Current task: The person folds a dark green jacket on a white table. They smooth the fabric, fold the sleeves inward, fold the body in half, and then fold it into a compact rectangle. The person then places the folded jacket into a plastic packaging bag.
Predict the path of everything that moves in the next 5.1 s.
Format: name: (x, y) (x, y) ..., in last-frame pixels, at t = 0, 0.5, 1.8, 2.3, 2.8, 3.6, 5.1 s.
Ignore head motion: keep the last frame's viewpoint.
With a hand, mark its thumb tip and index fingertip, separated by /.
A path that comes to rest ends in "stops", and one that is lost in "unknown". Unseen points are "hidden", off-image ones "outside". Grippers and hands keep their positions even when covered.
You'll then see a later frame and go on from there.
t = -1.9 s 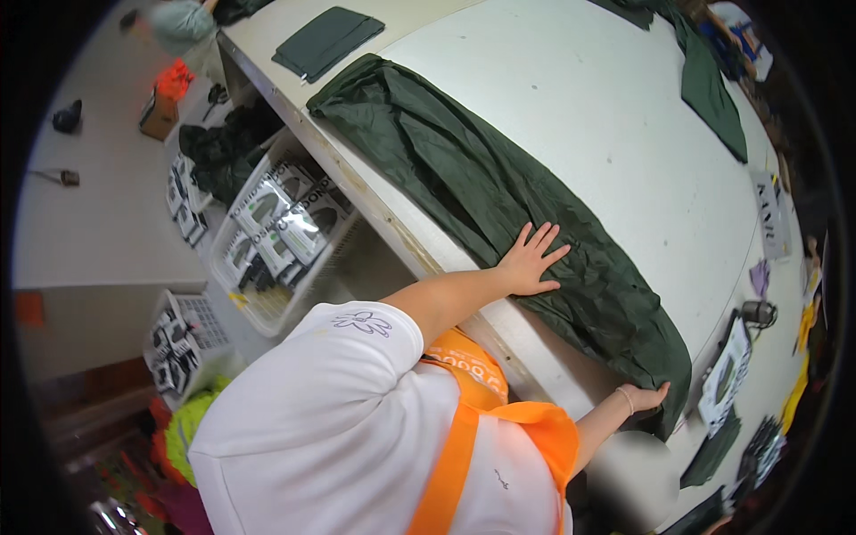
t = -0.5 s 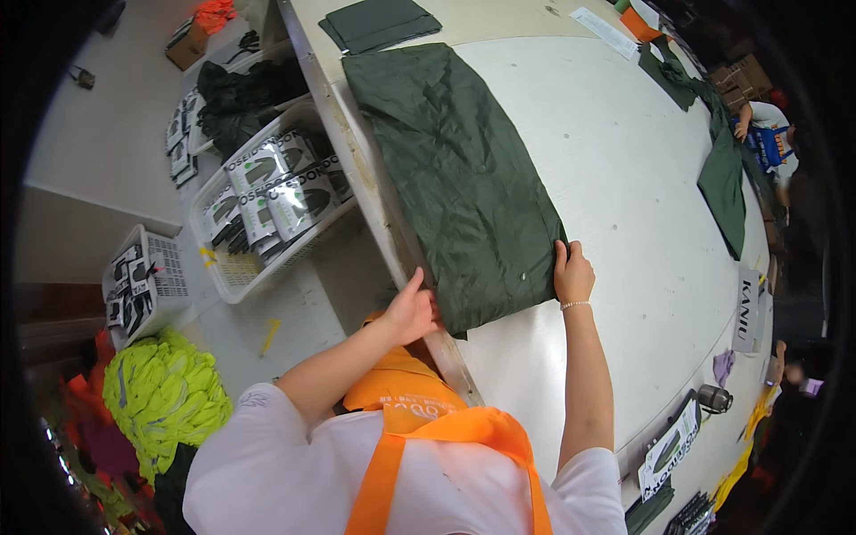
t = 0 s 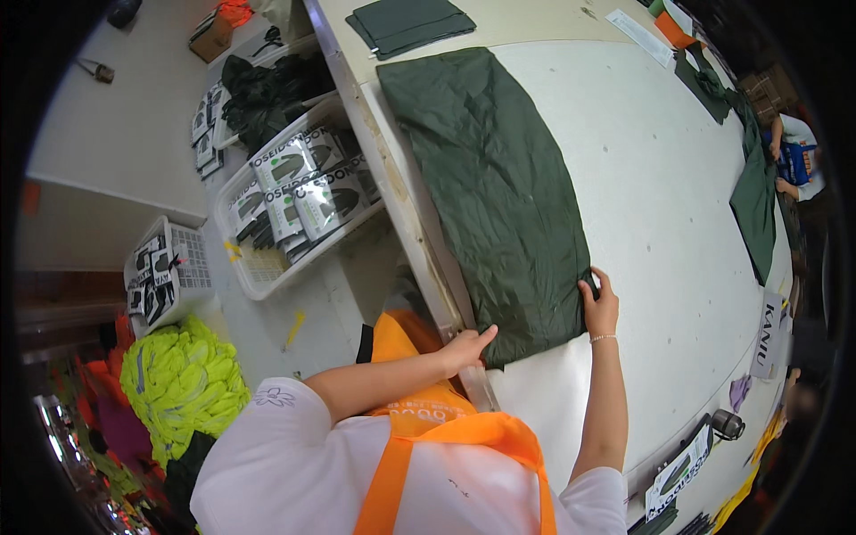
dark green jacket: (498, 201) (478, 150) (471, 128) (467, 131) (478, 141) (490, 114) (487, 152)
left hand: (496, 329)/(488, 348) (467, 61)/(455, 51) (427, 95)/(425, 98) (420, 98)/(419, 96) (415, 87)/(415, 83) (373, 72)/(415, 109) (436, 128)/(427, 132)
right hand: (581, 284)/(593, 272) (480, 124)/(495, 116) (520, 106)/(532, 126) (504, 92)/(516, 104) (516, 83)/(532, 83) (523, 74)/(538, 81) (531, 97)/(536, 118)

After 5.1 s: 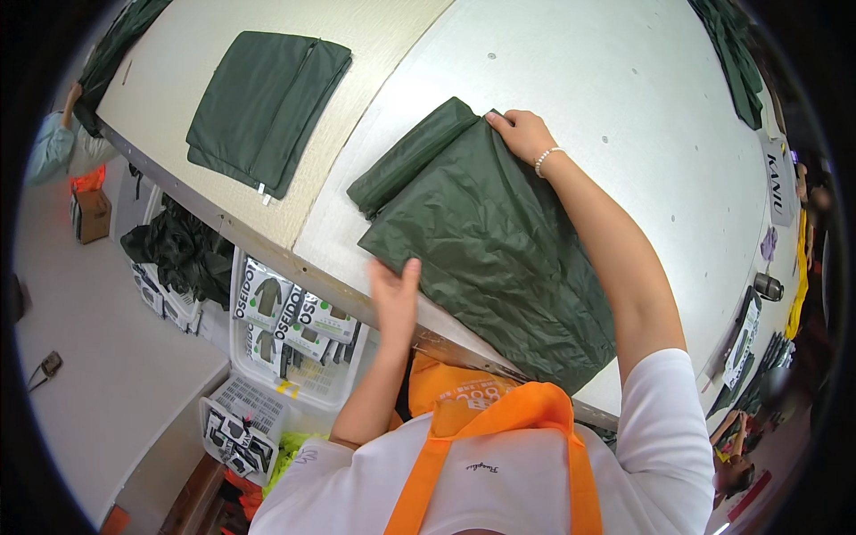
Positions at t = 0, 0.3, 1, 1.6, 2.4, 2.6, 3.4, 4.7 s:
dark green jacket: (488, 241) (490, 245) (497, 261) (489, 248) (499, 271) (501, 259) (550, 332) (521, 307)
left hand: (420, 260)/(407, 258) (420, 199)/(394, 166) (470, 240)/(449, 188) (377, 268)/(368, 265) (454, 235)/(443, 187) (455, 224)/(453, 180) (554, 321)/(574, 297) (463, 297)/(416, 273)
right hand: (486, 115)/(501, 131) (481, 126)/(491, 111) (481, 153)/(500, 151) (493, 150)/(506, 162) (461, 151)/(466, 121) (645, 265)/(658, 254) (590, 378)/(616, 342) (574, 305)/(584, 305)

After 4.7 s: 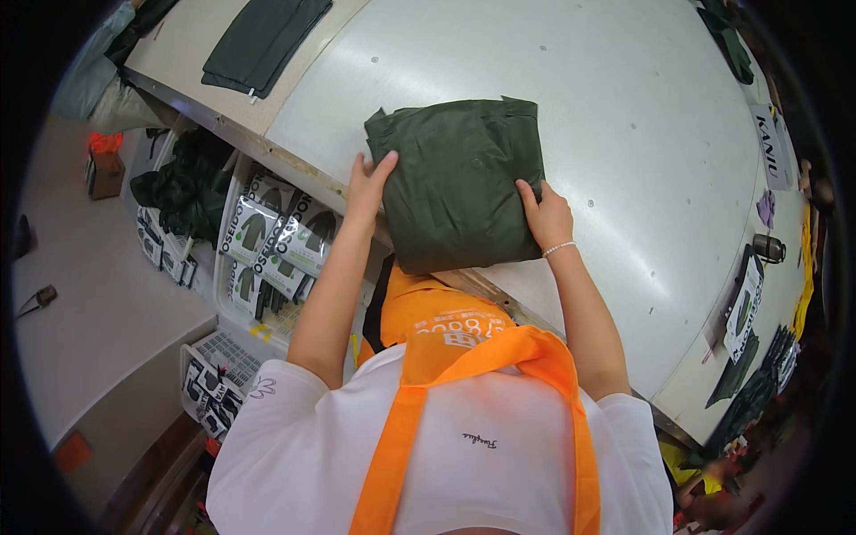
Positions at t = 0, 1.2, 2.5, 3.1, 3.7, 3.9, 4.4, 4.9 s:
dark green jacket: (459, 183) (505, 206) (478, 219) (401, 77) (464, 114) (539, 193) (403, 200) (460, 154)
dark green fabric pouch: (265, 40) (265, 40) (265, 40) (265, 40) (334, 47) (408, 98) (439, 90) (507, 91)
left hand: (390, 154)/(361, 153) (425, 275)/(435, 257) (437, 269)/(397, 238) (414, 176)/(414, 165) (372, 96)/(373, 71) (429, 149)/(433, 132) (433, 119)/(433, 120) (408, 142)/(412, 135)
right hand: (518, 186)/(536, 199) (536, 292)/(536, 275) (505, 255)/(567, 223) (393, 131)/(423, 100) (454, 165)/(479, 131) (513, 224)/(530, 213) (425, 277)/(433, 226) (461, 200)/(478, 177)

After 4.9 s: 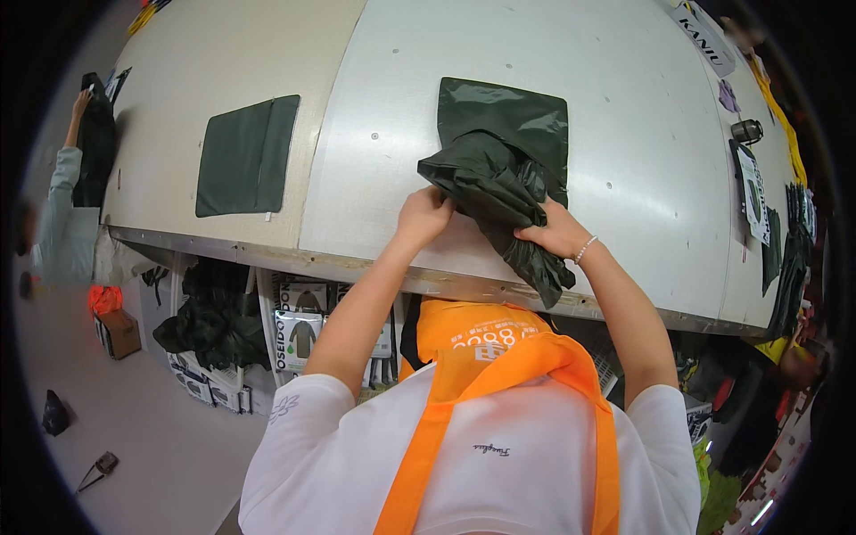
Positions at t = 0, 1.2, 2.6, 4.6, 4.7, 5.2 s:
dark green jacket: (498, 194) (568, 261) (532, 208) (552, 197) (557, 199) (630, 193)
dark green fabric pouch: (508, 120) (525, 169) (556, 151) (572, 145) (575, 147) (609, 153)
left hand: (443, 201)/(440, 193) (571, 222)/(568, 219) (530, 240)/(529, 227) (535, 229)/(539, 231) (548, 248)/(549, 234) (603, 199)/(643, 189)
right hand: (519, 234)/(519, 207) (530, 242)/(532, 224) (578, 209)/(571, 189) (564, 238)/(555, 237) (571, 228)/(560, 226) (600, 215)/(593, 228)

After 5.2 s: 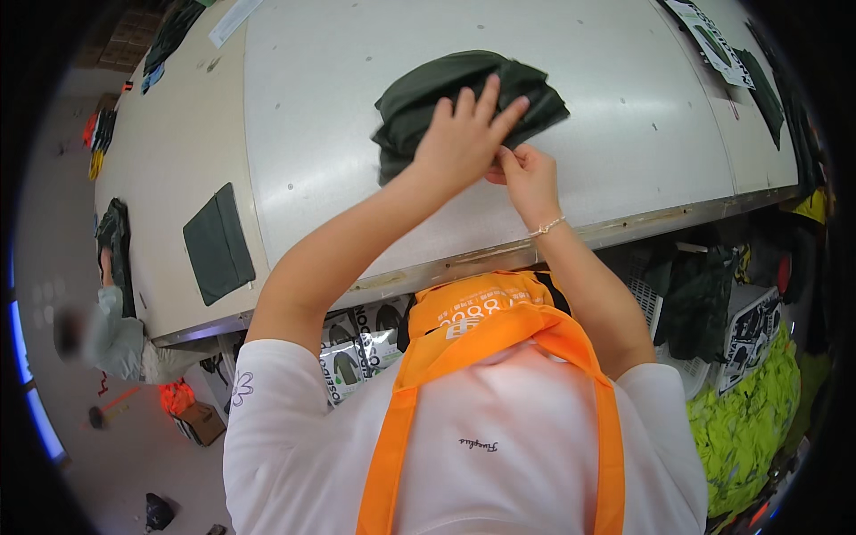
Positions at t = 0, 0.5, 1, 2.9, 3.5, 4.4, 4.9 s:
dark green jacket: (515, 110) (541, 118) (534, 171) hidden hidden hidden hidden
dark green fabric pouch: (441, 91) (459, 89) (468, 127) (489, 167) (501, 172) (504, 190) (509, 195)
left hand: (485, 134)/(519, 98) (493, 134)/(524, 101) (511, 188)/(527, 174) (539, 246)/(550, 225) (539, 190)/(535, 138) (517, 141)/(516, 124) (517, 114)/(510, 121)
right hand: (498, 150)/(497, 168) (515, 162)/(516, 158) (549, 189)/(569, 178) (556, 243)/(553, 239) (562, 200)/(570, 182) (525, 137)/(530, 136) (529, 118)/(526, 117)

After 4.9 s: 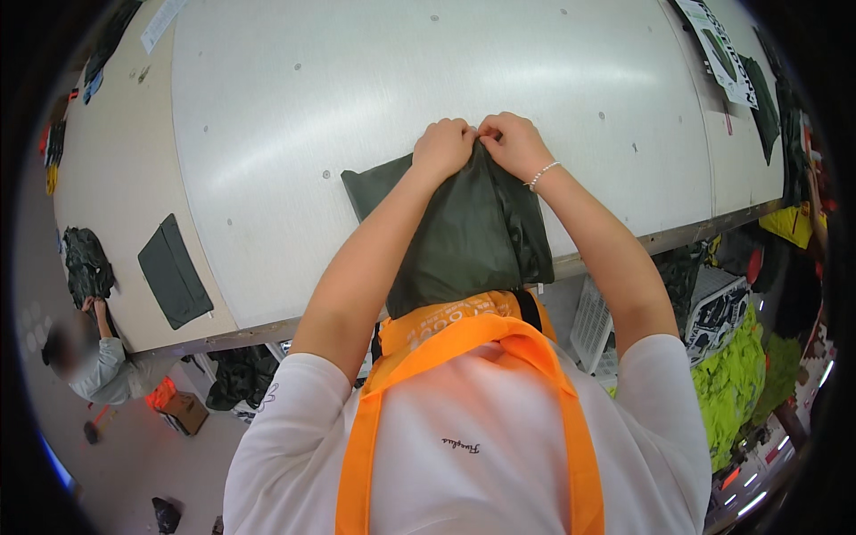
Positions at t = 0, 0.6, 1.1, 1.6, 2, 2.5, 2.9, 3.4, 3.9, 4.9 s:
printed plastic packaging bag: hidden hidden (489, 161) (405, 317) (343, 440) (334, 374) hidden hidden hidden hidden
dark green jacket: hidden hidden hidden hidden hidden hidden (657, 271) (657, 271) (668, 262) (714, 362)
left hand: (472, 131)/(464, 135) (469, 125)/(458, 130) (472, 177)/(423, 144) (413, 373)/(368, 373) (359, 467)/(353, 480) (414, 399)/(403, 391) (527, 317)/(530, 301) (690, 206)/(703, 186) (701, 223)/(707, 195) (735, 456)/(731, 445)
right hand: (486, 139)/(482, 136) (527, 299)/(528, 296) (567, 181)/(546, 181) (457, 301)/(458, 270) (345, 432)/(326, 406) (488, 346)/(491, 335) (572, 354)/(569, 353) (647, 290)/(645, 290) (688, 267)/(686, 273) (751, 300)/(749, 291)

